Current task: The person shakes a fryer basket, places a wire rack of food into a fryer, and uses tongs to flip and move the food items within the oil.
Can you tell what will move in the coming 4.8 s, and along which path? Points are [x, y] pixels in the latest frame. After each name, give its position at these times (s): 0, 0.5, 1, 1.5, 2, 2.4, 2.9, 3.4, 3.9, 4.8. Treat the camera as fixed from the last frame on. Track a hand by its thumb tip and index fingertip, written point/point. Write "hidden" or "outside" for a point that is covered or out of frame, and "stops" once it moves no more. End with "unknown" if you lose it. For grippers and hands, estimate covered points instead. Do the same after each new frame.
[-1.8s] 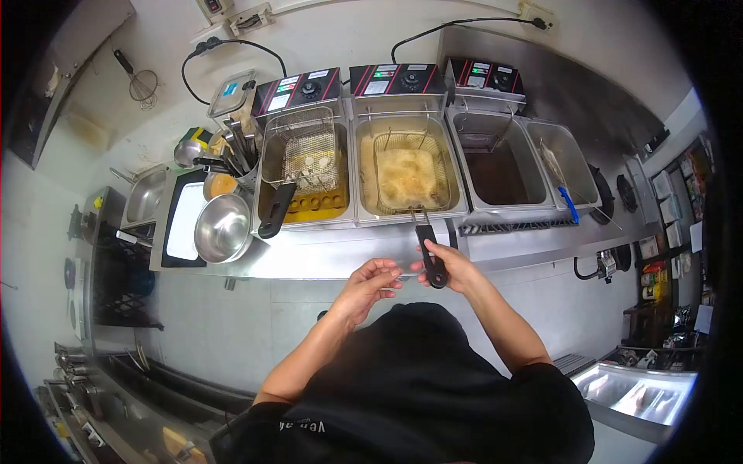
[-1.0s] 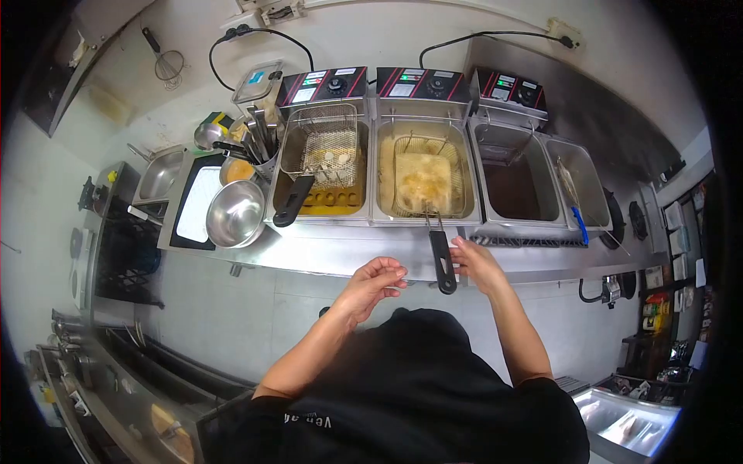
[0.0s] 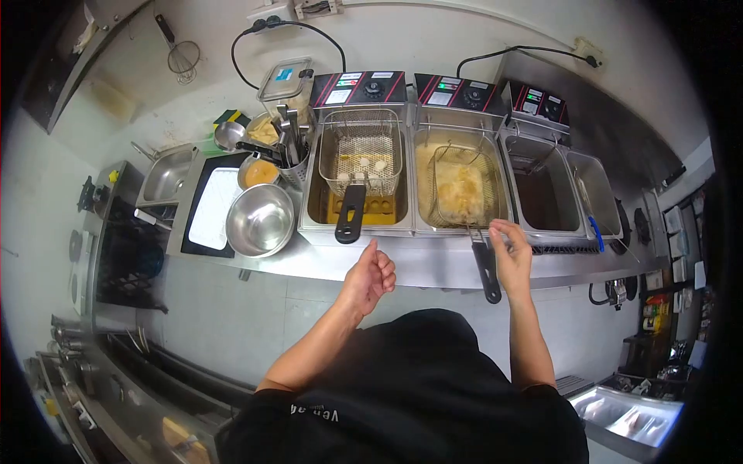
dark slotted metal tongs: hidden hidden hidden hidden hidden hidden hidden hidden [270, 126] [358, 66]
left hand: [374, 237]/[379, 262] [338, 219]/[352, 239] [347, 221]/[344, 248] [370, 225]/[374, 261] [373, 242]/[380, 279] [356, 243]/[358, 275] [359, 245]/[355, 273] [302, 250]/[301, 278] [283, 244]/[277, 271] [359, 212]/[370, 209]
right hand: [492, 230]/[493, 224] [460, 229]/[459, 226] [459, 221]/[462, 215] [502, 251]/[493, 263] [495, 256]/[490, 259] [485, 253]/[490, 260] [504, 223]/[515, 225] [293, 119]/[303, 111] [283, 157]/[282, 149] [371, 67]/[372, 53]

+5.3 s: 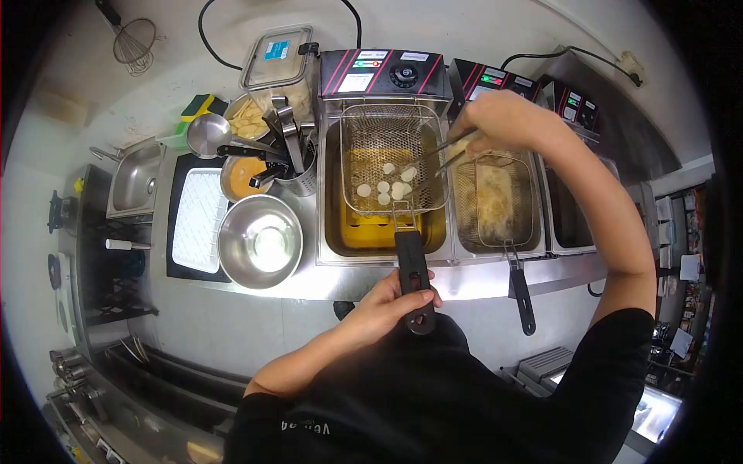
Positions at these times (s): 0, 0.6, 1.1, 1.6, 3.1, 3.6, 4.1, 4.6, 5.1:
wire fryer basket with black handle: [495, 203] [495, 203] [495, 203] [495, 203] [495, 203] [495, 203] [511, 214] [513, 215] [566, 186]
dark slotted metal tongs: [445, 157] [409, 143] [450, 139] [454, 135] hidden hidden hidden hidden hidden
long shiny steel tongs: hidden hidden hidden hidden hidden [300, 186] [287, 226] [282, 296] [309, 319]
left hand: [430, 290]/[434, 275] [430, 289]/[434, 274] [427, 285]/[434, 276] [422, 284]/[431, 279] [383, 350]/[386, 340] [313, 219]/[301, 217] [294, 272]/[307, 260] [283, 332]/[327, 301] [324, 339]/[354, 310]
right hand: [479, 146]/[472, 126] [446, 139]/[453, 122] [485, 138]/[490, 127] [488, 145]/[498, 134] [369, 188]/[374, 125] [561, 278]/[572, 229] [533, 296]/[519, 301] [532, 295]/[526, 299] [612, 290]/[605, 296]

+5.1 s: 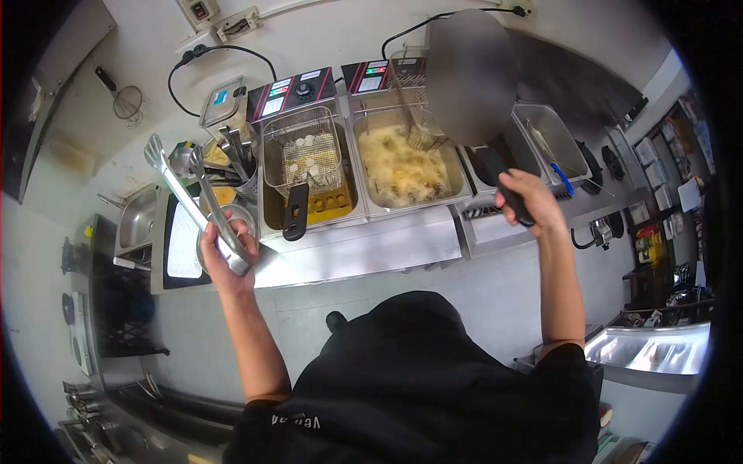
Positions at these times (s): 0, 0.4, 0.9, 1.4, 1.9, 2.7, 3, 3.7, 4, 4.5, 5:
wire fryer basket with black handle: [420, 110] [498, 139] [492, 137] [495, 127] [489, 130] stops
long shiny steel tongs: [199, 206] [213, 199] [258, 203] [421, 191] [412, 178] [275, 204] [305, 150] [429, 116] [450, 123] [448, 184] [403, 203]
left hand: [208, 223]/[229, 209] [216, 218]/[236, 209] [262, 217]/[281, 209] [424, 212]/[433, 215] [435, 217]/[434, 208] [308, 280]/[292, 253] [307, 285]/[305, 271] [324, 248]/[308, 237] [312, 243]/[305, 236] [296, 239]/[296, 235] [298, 239]/[300, 235]
right hand: [503, 171]/[503, 183] [550, 162]/[549, 171] [543, 145]/[542, 150] [556, 139]/[550, 146] [462, 223]/[453, 204] [318, 237]/[308, 244] [347, 192]/[339, 202] [439, 151]/[434, 153] [460, 154]/[452, 149] [476, 211]/[478, 199] [427, 215]/[428, 216]

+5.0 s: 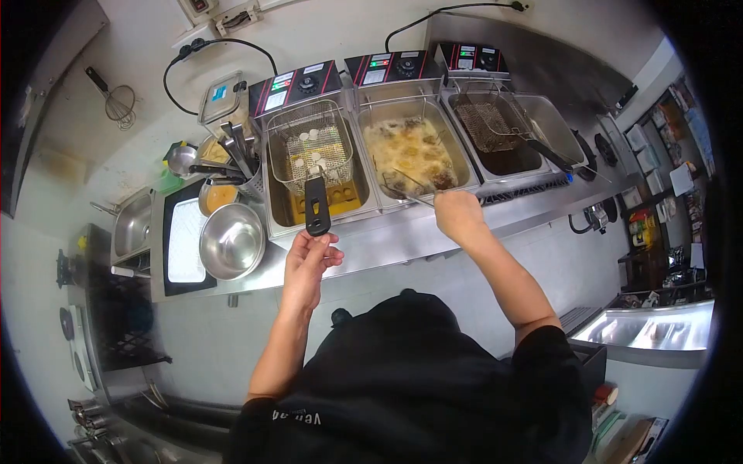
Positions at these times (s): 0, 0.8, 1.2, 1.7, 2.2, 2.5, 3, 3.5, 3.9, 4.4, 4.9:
long shiny steel tongs: [420, 194] [418, 186] [426, 185] [468, 167] [502, 167] [484, 161] [456, 188] [411, 180] [433, 162] [500, 159] [487, 163]
small flat wire rack: hidden [391, 155] [399, 154] [438, 141] [436, 140] [434, 138] [398, 161] [398, 164] hidden hidden hidden
right hand: [444, 205]/[445, 206] [442, 207]/[442, 207] [452, 203]/[453, 195] [496, 199]/[501, 194] [519, 195]/[525, 192] [505, 188]/[510, 184] [486, 205]/[488, 202] [438, 198]/[438, 197] [466, 185]/[468, 187] [516, 176]/[518, 167] [499, 184]/[505, 177]

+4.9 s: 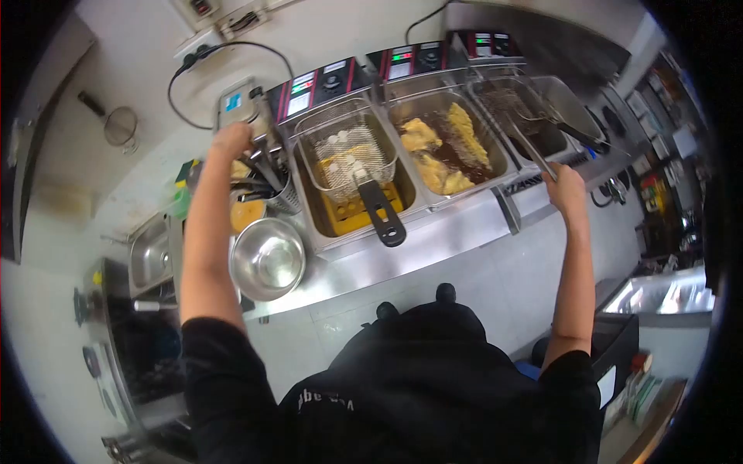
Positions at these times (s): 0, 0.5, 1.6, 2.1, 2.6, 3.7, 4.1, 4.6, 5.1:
dark slotted metal tongs: [255, 153] [171, 88] [513, 119] [513, 120] [511, 120] [510, 121] [507, 120] [455, 134] [474, 150]
long shiny steel tongs: [532, 152] [538, 150] [552, 178] [501, 159] [500, 165] [511, 175] [519, 157] [516, 112] [537, 82]
small flat wire rack: hidden hidden hidden hidden hidden hidden hidden [462, 66] [468, 29]
large golden battered fillet: [467, 132] [467, 132] [467, 132] [467, 132] [470, 151] [446, 169] [442, 159] stops
left hand: [245, 136]/[244, 134] [113, 128]/[113, 131] [500, 141]/[487, 136] [498, 134]/[484, 130] [497, 136]/[482, 130] [494, 137]/[477, 134] [490, 140]/[471, 134] [446, 174]/[428, 174] [456, 209]/[440, 197]
right hand: [547, 172]/[549, 164] [554, 173]/[557, 169] [572, 200]/[572, 197] [509, 178]/[506, 178] [514, 181]/[512, 183] [534, 192]/[534, 191] [535, 179]/[537, 179] [557, 144]/[549, 136] [574, 106]/[567, 97]

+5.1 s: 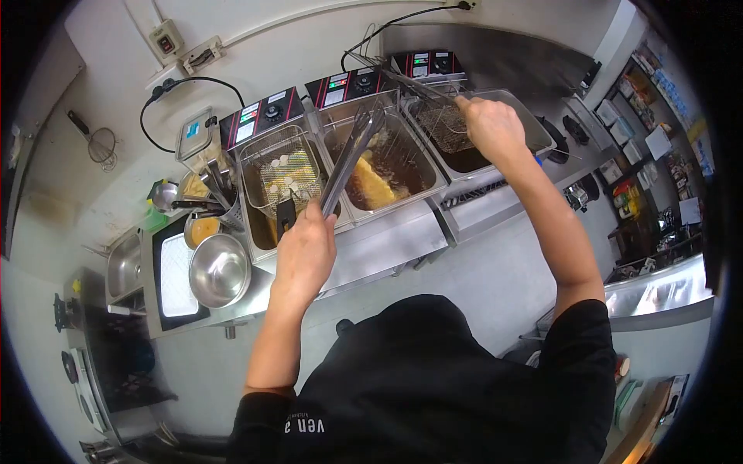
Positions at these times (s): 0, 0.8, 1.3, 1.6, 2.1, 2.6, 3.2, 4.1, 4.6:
dark slotted metal tongs: [347, 164] [395, 158] [407, 157] [410, 156] [392, 158] [368, 164] [344, 192] [346, 185] [345, 200]
long shiny steel tongs: [430, 92] [521, 57] [559, 92] [560, 104] [540, 123] [544, 109] [414, 173] [400, 149] [396, 171]
small flat wire rack: [374, 53] [476, 19] [535, 81] [524, 113] [507, 117] [500, 119] stops
large golden battered fillet: [371, 183] [371, 183] [371, 183] [371, 183] [371, 183] [371, 183] [371, 183] [390, 145] [386, 149]
left hand: [330, 215]/[318, 206] [375, 213]/[361, 197] [396, 214]/[382, 199] [400, 212]/[385, 199] [387, 215]/[370, 202] [360, 216]/[345, 206] [328, 239]/[319, 230] [337, 234]/[324, 226] [339, 246]/[326, 238]
right hand: [470, 108]/[465, 100] [552, 84]/[546, 73] [570, 108]/[571, 102] [570, 121]/[571, 115] [554, 139]/[553, 130] [562, 127]/[564, 118] [436, 171]/[441, 173] [424, 161]/[423, 163] [419, 173]/[420, 175]

